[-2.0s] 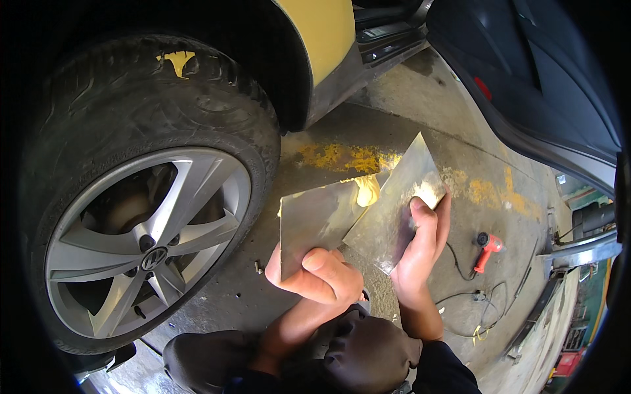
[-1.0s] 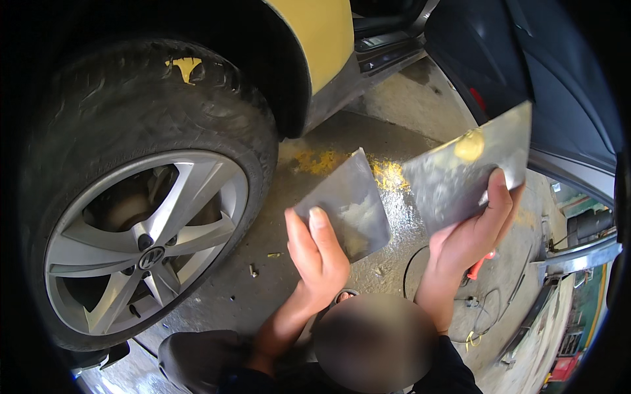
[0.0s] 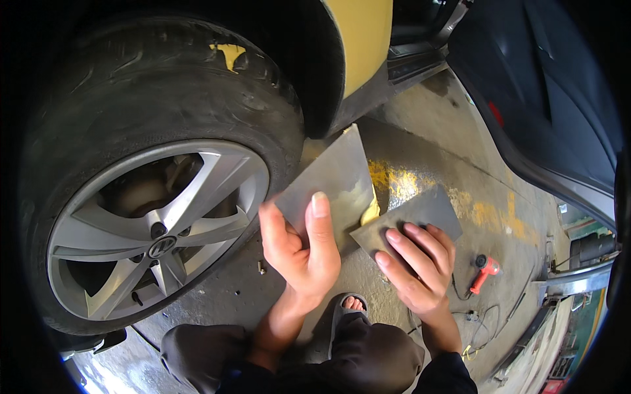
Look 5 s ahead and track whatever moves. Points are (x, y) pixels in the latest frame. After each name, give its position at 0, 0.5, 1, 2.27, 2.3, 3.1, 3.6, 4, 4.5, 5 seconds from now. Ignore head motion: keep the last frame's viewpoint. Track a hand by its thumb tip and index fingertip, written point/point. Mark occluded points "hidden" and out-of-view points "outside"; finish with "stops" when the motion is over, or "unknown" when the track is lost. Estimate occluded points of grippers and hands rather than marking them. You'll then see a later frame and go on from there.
metal putty scraper: (327, 192) (313, 191) (329, 218) (185, 293) (183, 291) (147, 302) (165, 286) (182, 239) (146, 275) (148, 263)
metal putty scraper: (409, 225) (416, 234) (381, 227) hidden hidden (64, 162) (331, 290) (313, 253) hidden hidden
left hand: (318, 200)/(302, 193) (294, 179)/(298, 170) (319, 189)/(340, 186) (154, 257)/(172, 224) (153, 258)/(171, 224) (111, 274)/(121, 234) (142, 294)/(136, 273) (177, 257)/(162, 251) (119, 289)/(108, 262) (116, 284)/(108, 258)
right hand: (386, 262)/(382, 253) (426, 240)/(430, 226) (409, 203)/(405, 183) unknown

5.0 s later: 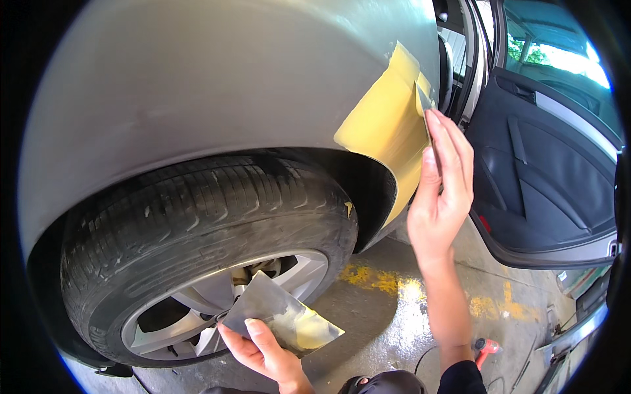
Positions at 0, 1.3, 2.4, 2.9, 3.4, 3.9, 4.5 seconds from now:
metal putty scraper: (279, 315) (323, 315) (253, 338) (251, 341) (335, 317) (376, 300) (376, 298)
metal putty scraper: (427, 123) (381, 331) (391, 125) (337, 244) (451, 295) (468, 298) (449, 303)
left hand: (247, 326)/(223, 307) (298, 321)/(285, 313) (212, 348)/(197, 333) (199, 354)/(184, 339) (311, 325)/(299, 317) (358, 301)/(348, 289) (359, 309)/(342, 288)
right hand: (438, 156)/(434, 118) (383, 336)/(369, 323) (393, 185)/(397, 125) (342, 272)/(337, 245) (459, 317)/(485, 281) (475, 317)/(492, 291) (446, 320)/(463, 296)

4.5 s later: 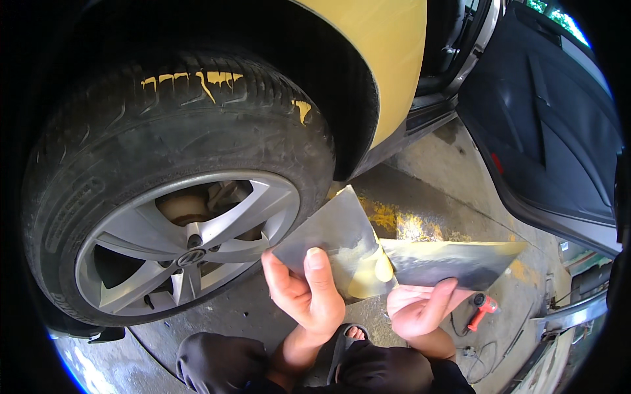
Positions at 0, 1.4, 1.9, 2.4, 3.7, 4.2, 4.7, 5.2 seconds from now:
metal putty scraper: (337, 246) (260, 249) (260, 250) (229, 256) (236, 260) (225, 264) (210, 273) (267, 255)
metal putty scraper: (449, 263) (461, 11) outside (355, 69) outside outside (232, 125) (425, 241)
left hand: (311, 261)/(288, 228) (224, 262)/(198, 242) (225, 261)/(198, 239) (188, 263)/(174, 247) (205, 274)/(183, 244) (187, 273)/(186, 254) (168, 290)/(157, 263) (235, 263)/(223, 243)
right hand: (441, 288)/(469, 256) (483, 51)/(477, 11) (420, 56)/outside (349, 109)/(344, 53) outside (385, 7)/outside (276, 169)/(245, 107) (433, 277)/(469, 217)

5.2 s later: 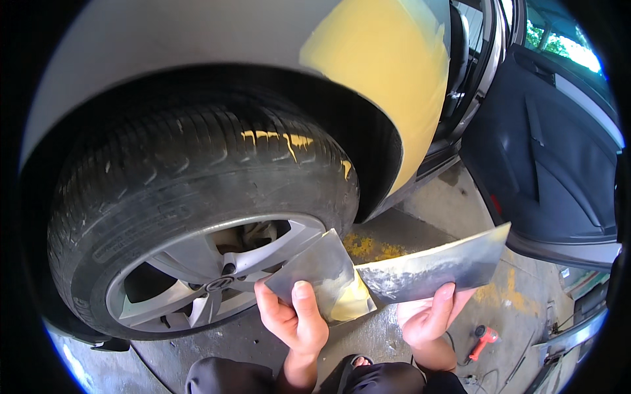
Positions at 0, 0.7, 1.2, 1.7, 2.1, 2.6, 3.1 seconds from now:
metal putty scraper: (321, 280) (329, 266) (294, 278) (292, 276) (289, 278) (283, 286) (323, 276)
metal putty scraper: (439, 268) (382, 296) (469, 163) (459, 102) (426, 130) (390, 159) (393, 290)
left hand: (295, 286)/(281, 270) (316, 278)/(303, 270) (263, 286)/(243, 264) (262, 286)/(235, 265) (257, 286)/(230, 267) (244, 296)/(218, 277) (300, 284)/(285, 271)
right hand: (446, 293)/(470, 249) (369, 322)/(361, 309) (476, 185)/(481, 165) (464, 123)/(465, 93) (424, 164)/(434, 123) (385, 187)/(389, 159) (403, 306)/(387, 284)

